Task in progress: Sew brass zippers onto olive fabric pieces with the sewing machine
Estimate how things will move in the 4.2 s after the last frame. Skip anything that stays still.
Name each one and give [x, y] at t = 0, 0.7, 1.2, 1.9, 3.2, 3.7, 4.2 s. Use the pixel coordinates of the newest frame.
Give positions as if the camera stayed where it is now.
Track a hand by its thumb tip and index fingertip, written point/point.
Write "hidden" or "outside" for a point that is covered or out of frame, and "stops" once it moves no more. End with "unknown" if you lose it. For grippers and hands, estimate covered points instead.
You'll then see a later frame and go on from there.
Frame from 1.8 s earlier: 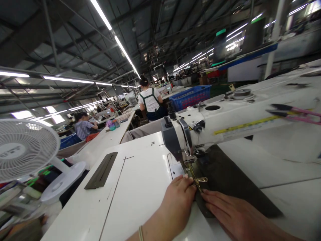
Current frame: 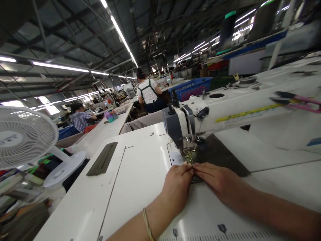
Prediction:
olive fabric panel with brass zipper: [217, 158] [211, 150] [211, 151] [208, 149] [232, 161] [224, 169] [230, 175]
left hand: [190, 175]/[196, 172] [187, 167]/[190, 165] [188, 167]/[191, 168] [188, 161]/[188, 163] [184, 158]/[185, 166] [239, 212]/[256, 204] [186, 168]/[186, 161]
right hand: [204, 175]/[191, 173] [200, 164]/[189, 162] [205, 163]/[192, 162] [199, 156]/[190, 159] unknown

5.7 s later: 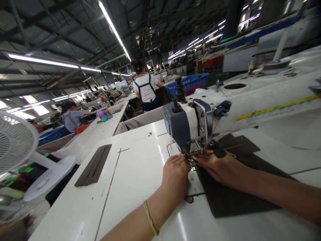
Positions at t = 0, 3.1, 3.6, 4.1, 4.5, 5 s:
olive slotted zipper facing strip: hidden hidden hidden [150, 188] [149, 197] [149, 197]

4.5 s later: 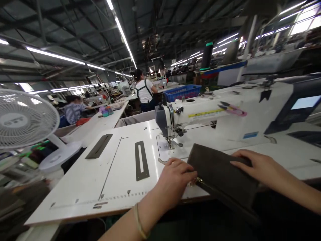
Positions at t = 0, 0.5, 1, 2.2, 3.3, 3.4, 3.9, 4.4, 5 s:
olive fabric panel with brass zipper: [223, 177] [236, 163] [209, 173] [206, 169] [199, 163] [198, 165] [196, 169] [197, 171] [195, 163]
olive slotted zipper facing strip: [141, 161] [141, 161] [141, 161] [141, 161] [141, 160] [144, 170] [152, 179] [180, 172] [177, 166]
left hand: [191, 178]/[198, 178] [213, 165]/[217, 168] [180, 165]/[179, 164] [191, 193]/[181, 152] [155, 188]/[147, 160] [148, 195]/[148, 173] [147, 175]/[153, 168] [173, 166]/[178, 160] [170, 159]/[174, 154]

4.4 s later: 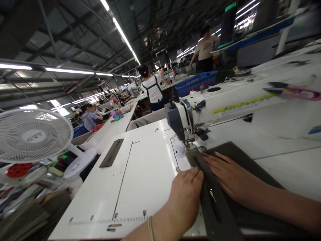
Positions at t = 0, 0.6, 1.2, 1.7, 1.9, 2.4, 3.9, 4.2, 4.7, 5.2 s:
olive fabric panel with brass zipper: [236, 187] [230, 175] [233, 167] [233, 171] [232, 172] [228, 176] [220, 157] [222, 157] [222, 163] [228, 166]
olive slotted zipper facing strip: [210, 191] [202, 179] [194, 173] [193, 174] [196, 177] [203, 181] [201, 166] [202, 167] [203, 171] [200, 170]
left hand: [198, 181]/[204, 172] [192, 169]/[197, 162] [183, 166]/[194, 156] [183, 167]/[194, 157] [185, 167]/[196, 158] [193, 171]/[198, 164] [194, 160]/[196, 155] [194, 159]/[195, 154] [191, 160]/[193, 157] [192, 168]/[196, 159]
right hand: [211, 175]/[195, 162] [207, 170]/[193, 156] [198, 172]/[194, 153] [193, 181]/[191, 152] [197, 176]/[194, 156] [208, 178]/[192, 164] [207, 166]/[192, 150] [207, 163]/[192, 147] [205, 161]/[191, 151] [228, 199]/[211, 195]

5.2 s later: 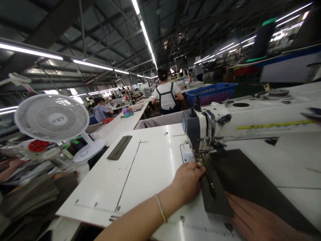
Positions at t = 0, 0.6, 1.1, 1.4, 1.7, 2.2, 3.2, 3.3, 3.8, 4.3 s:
olive fabric panel with brass zipper: [243, 186] [245, 185] [238, 171] [237, 165] [233, 161] [230, 162] [232, 163] [233, 164] [233, 161] [230, 156]
olive slotted zipper facing strip: [211, 183] [212, 179] [209, 170] [208, 163] [207, 160] [205, 165] [211, 164] [209, 167] [208, 163] [207, 158]
left hand: [201, 179]/[206, 171] [210, 189]/[211, 180] [203, 174]/[207, 171] [198, 169]/[205, 167] [198, 167]/[204, 166] [203, 175]/[202, 170] [204, 178]/[208, 170] [206, 181]/[209, 171] [203, 177]/[208, 178] [200, 166]/[204, 167]
right hand: [239, 221]/[220, 211] [238, 217]/[216, 209] [230, 193]/[212, 189] [220, 180]/[208, 181] [218, 175]/[207, 177] [210, 161]/[205, 164] [212, 158]/[210, 160] [213, 172]/[208, 171] [216, 178]/[212, 183] [213, 165]/[206, 170]

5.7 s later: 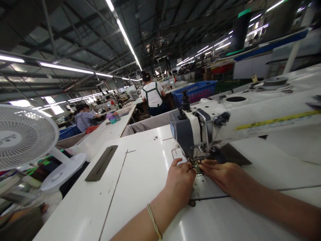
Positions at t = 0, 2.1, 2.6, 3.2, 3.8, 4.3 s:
olive fabric panel with brass zipper: [225, 158] [244, 188] [250, 198] [255, 198] [252, 199] [252, 195]
olive slotted zipper facing strip: [200, 165] [233, 169] [227, 166] [234, 160] [238, 161] [234, 161]
left hand: [193, 173]/[194, 175] outside/[301, 228] [196, 179]/[199, 176] [194, 170]/[196, 170] [199, 176]/[198, 177] [198, 173]/[202, 175]

